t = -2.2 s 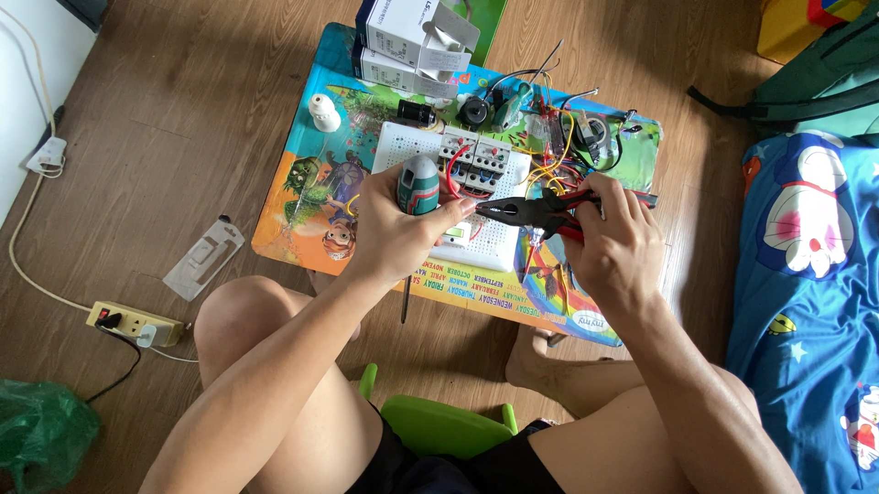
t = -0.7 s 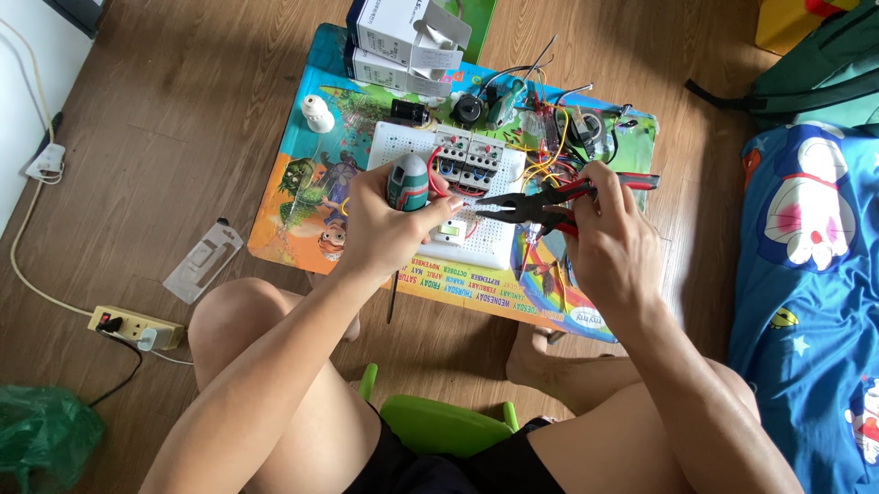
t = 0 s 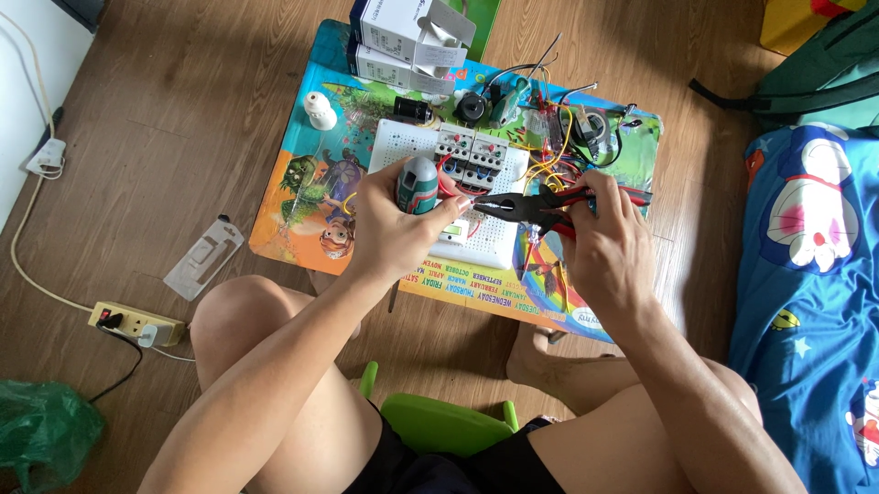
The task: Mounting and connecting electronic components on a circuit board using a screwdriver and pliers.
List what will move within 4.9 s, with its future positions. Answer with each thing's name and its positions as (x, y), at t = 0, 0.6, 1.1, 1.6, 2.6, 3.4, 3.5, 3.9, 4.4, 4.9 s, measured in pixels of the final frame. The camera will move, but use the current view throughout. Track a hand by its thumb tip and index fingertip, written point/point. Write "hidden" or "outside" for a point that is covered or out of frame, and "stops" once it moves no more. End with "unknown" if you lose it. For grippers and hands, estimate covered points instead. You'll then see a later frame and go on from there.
green and grey screwdriver: (416, 191) (418, 192) (434, 203) (447, 214) (418, 189) (423, 192) (426, 194) (434, 205) (425, 196) (391, 174)
red and black pliers: (547, 209) (541, 213) (534, 233) (546, 253) (551, 207) (548, 212) (546, 216) (539, 224) (537, 252) (483, 275)
short red wire: (442, 173) (448, 182) (469, 192) (483, 206) (442, 169) (451, 180) (456, 190) (466, 204) (454, 199) (418, 147)
left hand: (463, 199)/(459, 191) (461, 198)/(458, 194) (468, 202)/(473, 188) (484, 212)/(492, 193) (467, 203)/(458, 188) (472, 197)/(464, 183) (470, 198)/(469, 180) (472, 196)/(476, 180) (474, 192)/(473, 175) (442, 176)/(431, 159)
right hand: (565, 231)/(575, 217) (556, 233)/(570, 224) (525, 245)/(550, 264) (541, 272)/(568, 306) (573, 225)/(584, 216) (558, 229)/(574, 230) (555, 234)/(568, 234) (534, 238)/(550, 247) (524, 275)/(558, 305) (482, 286)/(492, 303)

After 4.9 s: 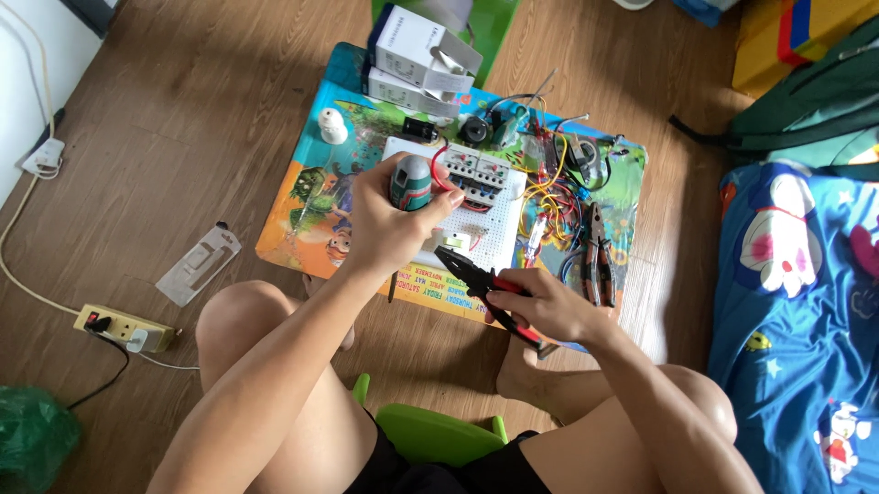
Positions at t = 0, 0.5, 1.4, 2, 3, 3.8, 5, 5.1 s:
green and grey screwdriver: (409, 188) (350, 171) (348, 169) (350, 171) (446, 212) (539, 219) (561, 175) (554, 170)
red and black pliers: (488, 287) (430, 241) hidden hidden (359, 214) stops
short red wire: (435, 165) (372, 145) (366, 133) (367, 135) hidden (485, 244) (474, 213) (475, 212)
left hand: (456, 192)/(446, 176) (390, 178)/(380, 162) (386, 174)/(374, 156) (387, 178)/(377, 161) (461, 235)/(452, 232) (486, 263)/(495, 220) (468, 215)/(466, 220) (468, 215)/(464, 217)
right hand: (486, 296)/(496, 314) (418, 240)/(427, 255) (383, 219)/(390, 216) (406, 243)/(405, 235) (533, 217)/(527, 190) (568, 224)/(573, 194) (571, 167)/(606, 134) (558, 158)/(590, 129)

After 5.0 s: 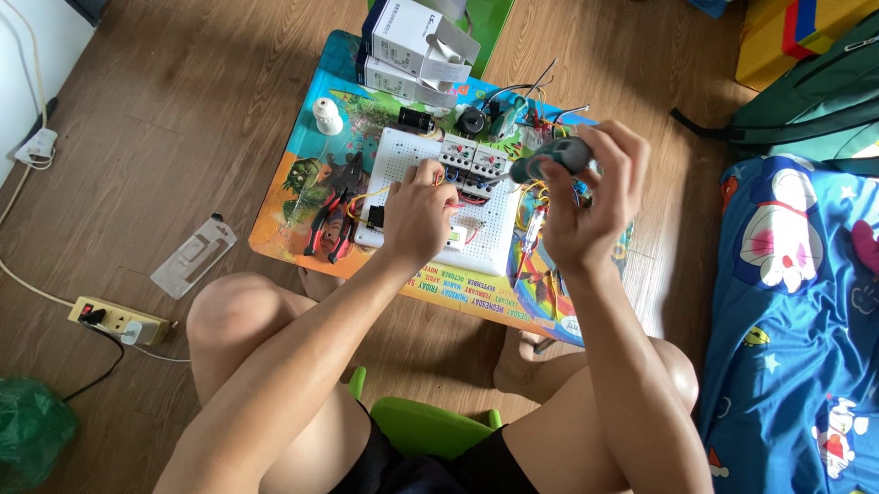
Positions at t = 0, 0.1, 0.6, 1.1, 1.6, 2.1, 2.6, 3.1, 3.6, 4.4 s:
green and grey screwdriver: (538, 165) (532, 159) (518, 136) (528, 141) (522, 146) (529, 151) stops
left hand: (451, 206)/(448, 211) (451, 206)/(447, 209) (462, 209)/(456, 217) (462, 208)/(452, 214) (462, 200)/(458, 208) (460, 204)/(460, 207) (463, 203)/(461, 211) stops
right hand: (549, 157)/(586, 121) (535, 146)/(570, 116) (493, 119)/(544, 101) (537, 137)/(536, 100) (540, 142)/(534, 107) (528, 141)/(547, 118) (544, 146)/(542, 115) (539, 135)/(547, 117) (556, 143)/(550, 107) (555, 145)/(544, 110)

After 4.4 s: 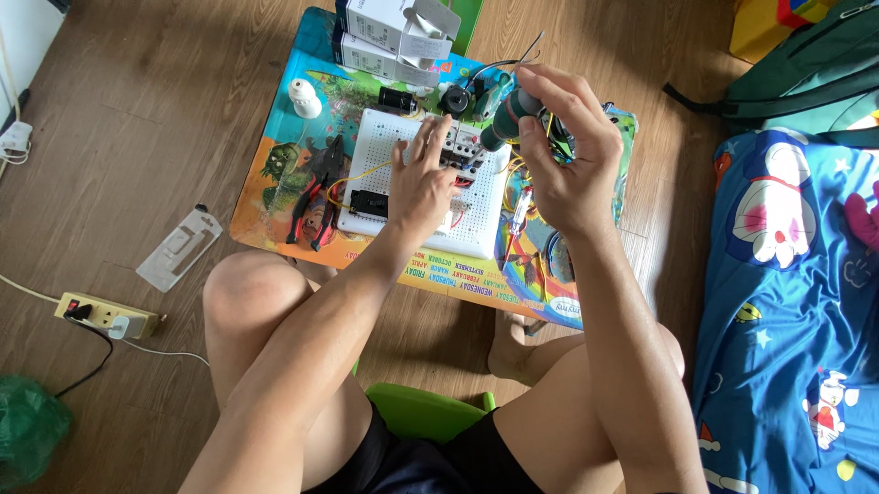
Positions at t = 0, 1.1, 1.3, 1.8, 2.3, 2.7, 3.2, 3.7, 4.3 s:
right hand: (530, 116)/(517, 79) (525, 119)/(513, 78) (519, 117)/(512, 82) (486, 123)/(513, 83) (491, 123)/(512, 82) (511, 127)/(500, 86) (476, 130)/(503, 78) (487, 121)/(517, 74) (496, 120)/(509, 76)

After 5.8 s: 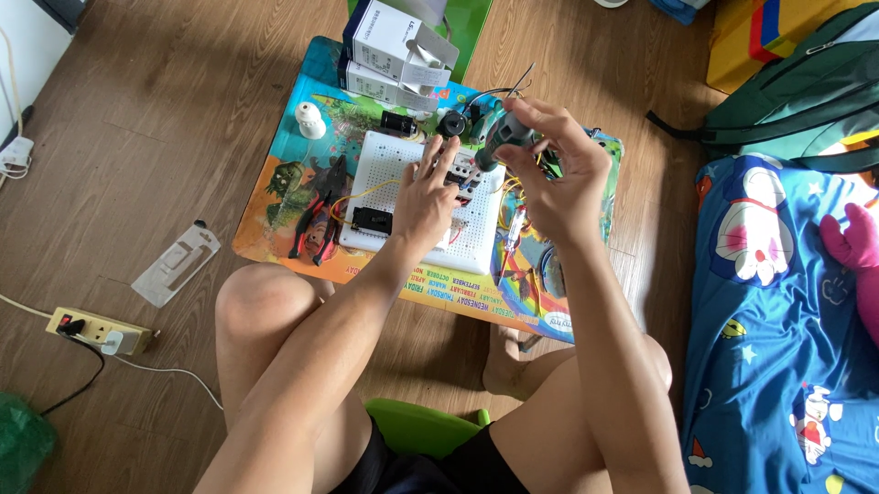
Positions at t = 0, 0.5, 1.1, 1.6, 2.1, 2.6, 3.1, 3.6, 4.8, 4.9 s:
left hand: (454, 197)/(454, 197) (456, 198)/(453, 197) (456, 199)/(453, 198) (454, 197)/(453, 197) (454, 199)/(452, 199) (454, 197)/(453, 199) (455, 199)/(453, 199) (455, 199)/(452, 199) (446, 171)/(463, 143) (444, 170)/(463, 141)
right hand: (496, 144)/(512, 105) (494, 149)/(506, 112) (474, 137)/(508, 94) (497, 147)/(507, 101) (482, 145)/(501, 104) (484, 145)/(503, 104) (490, 144)/(500, 100) (488, 134)/(517, 94) (494, 134)/(516, 106) (494, 129)/(519, 108)

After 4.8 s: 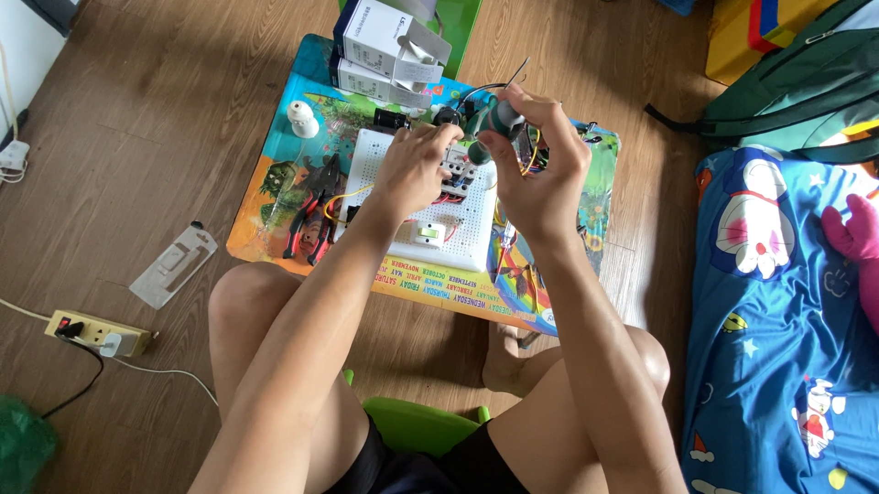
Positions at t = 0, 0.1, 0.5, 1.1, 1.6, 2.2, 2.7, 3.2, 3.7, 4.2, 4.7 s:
left hand: (440, 168)/(456, 139) (438, 167)/(456, 137) (449, 171)/(458, 138) (450, 170)/(466, 142) (449, 170)/(465, 144) stops
right hand: (484, 129)/(505, 101) (484, 125)/(508, 103) (465, 143)/(496, 93) (481, 138)/(505, 95) (468, 135)/(500, 92) (472, 136)/(496, 91) (474, 136)/(502, 93) (468, 139)/(493, 92) (476, 137)/(495, 100) stops

